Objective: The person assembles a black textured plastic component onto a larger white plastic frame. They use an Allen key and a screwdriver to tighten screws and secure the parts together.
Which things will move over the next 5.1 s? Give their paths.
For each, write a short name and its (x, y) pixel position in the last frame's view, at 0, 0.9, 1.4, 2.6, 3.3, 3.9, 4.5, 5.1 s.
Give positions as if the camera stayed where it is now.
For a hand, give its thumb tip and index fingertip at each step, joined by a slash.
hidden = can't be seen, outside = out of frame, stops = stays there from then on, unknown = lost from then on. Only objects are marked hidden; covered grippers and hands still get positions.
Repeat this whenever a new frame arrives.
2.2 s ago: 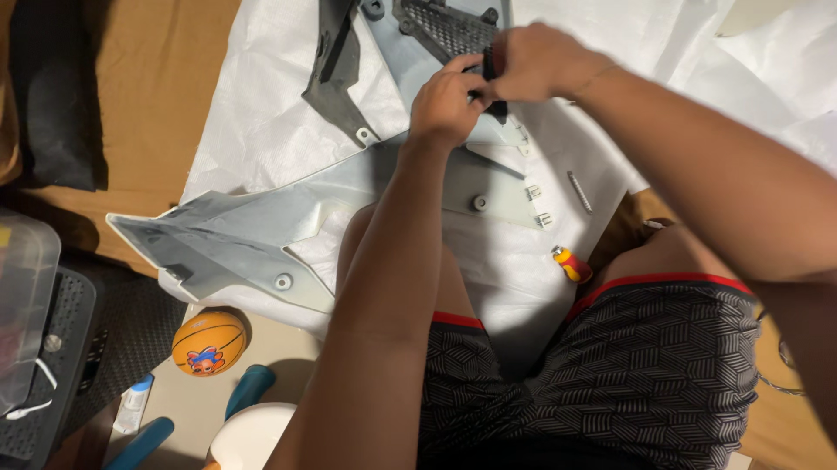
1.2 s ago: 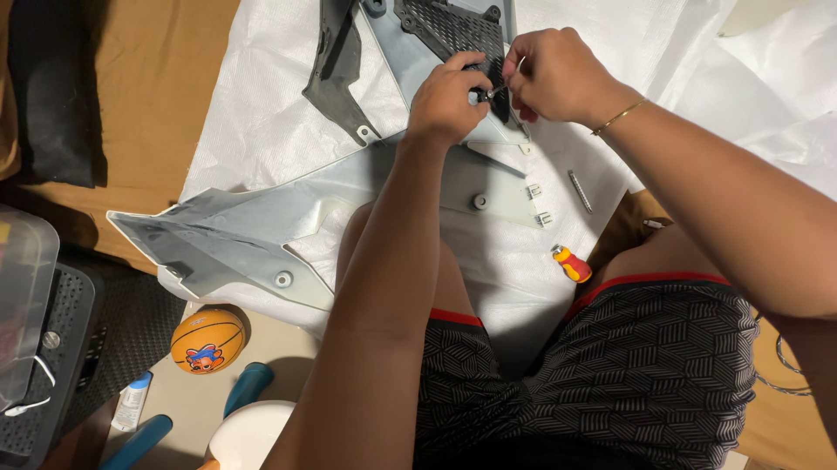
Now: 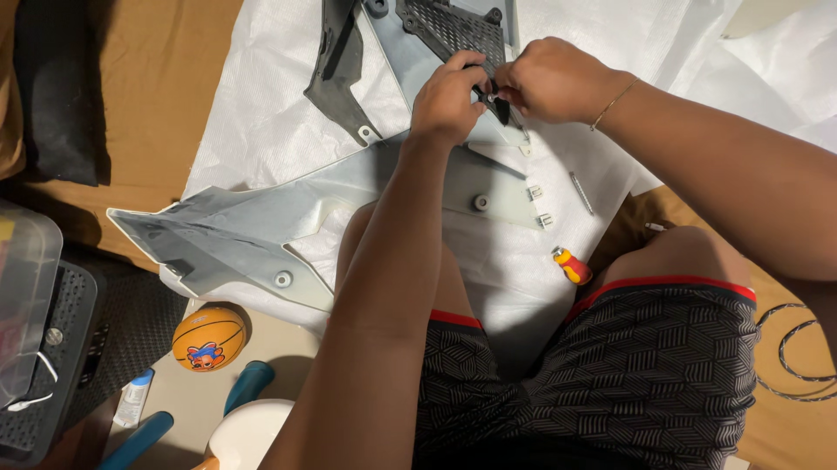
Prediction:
silver Allen key: (494, 95) (493, 97) (586, 117) (669, 181) stops
small metal screw: hidden hidden hidden hidden hidden hidden (412, 20) (406, 36)
left hand: (481, 110)/(483, 93) (479, 109)/(483, 93) (484, 116)/(483, 93) (731, 158)/(734, 150) (704, 140)/(707, 121) (432, 42)/(393, 35) (413, 39)/(400, 18) (410, 39)/(400, 22)
right hand: (514, 94)/(509, 89) (511, 98)/(504, 91) (589, 122)/(587, 136) outside outside (644, 82)/(639, 82) (420, 17)/(425, 15) (417, 34)/(420, 27)

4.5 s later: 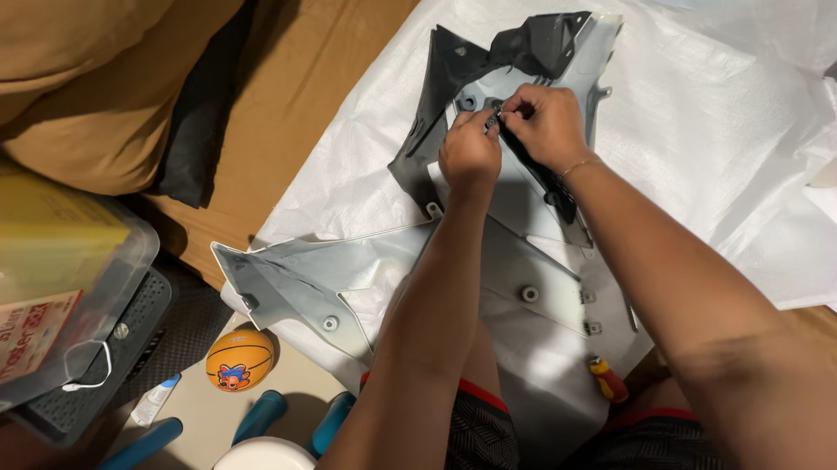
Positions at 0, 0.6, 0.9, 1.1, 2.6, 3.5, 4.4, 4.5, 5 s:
silver Allen key: (697, 301) (697, 301) (697, 301) (697, 301) (697, 301) (697, 301) (697, 301) (697, 301) (742, 343)
small metal screw: (498, 115) (490, 125) (492, 121) (492, 123) hidden hidden (649, 240) (660, 248) (706, 277)
left hand: (495, 129)/(489, 111) (493, 127)/(489, 113) (491, 128)/(487, 115) (492, 128)/(488, 116) (491, 128)/(491, 123) (493, 132)/(486, 122) (651, 231)/(644, 241) (652, 246)/(642, 253) (678, 279)/(674, 287)
right hand: (505, 114)/(509, 113) (500, 125)/(504, 121) (501, 121)/(505, 118) (501, 122)/(504, 120) (497, 124)/(507, 120) (530, 104)/(538, 106) (659, 245)/(659, 231) (700, 267)/(711, 260) (717, 338)/(717, 334)

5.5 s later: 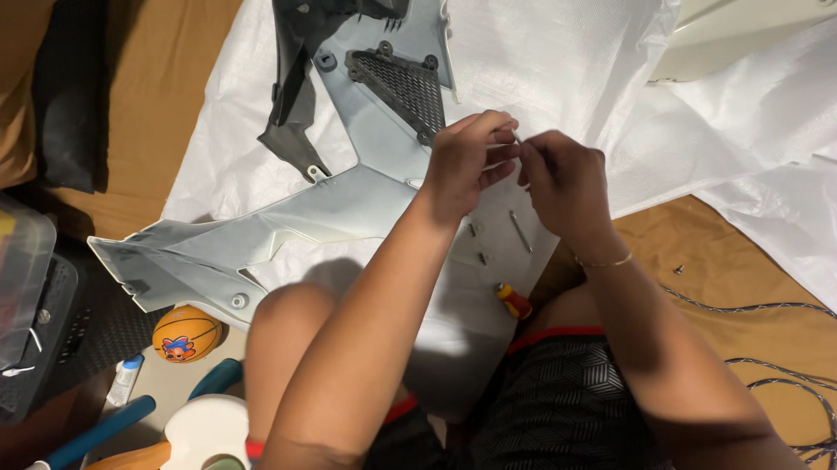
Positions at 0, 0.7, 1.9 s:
silver Allen key: (519, 141) (465, 115) (337, 37)
small metal screw: (514, 133) (464, 111) (338, 45)
left hand: (503, 118)/(512, 129) (452, 103)/(465, 112) (341, 50)/(333, 39)
right hand: (522, 146)/(519, 156) (468, 116)/(480, 123) (352, 34)/(357, 31)

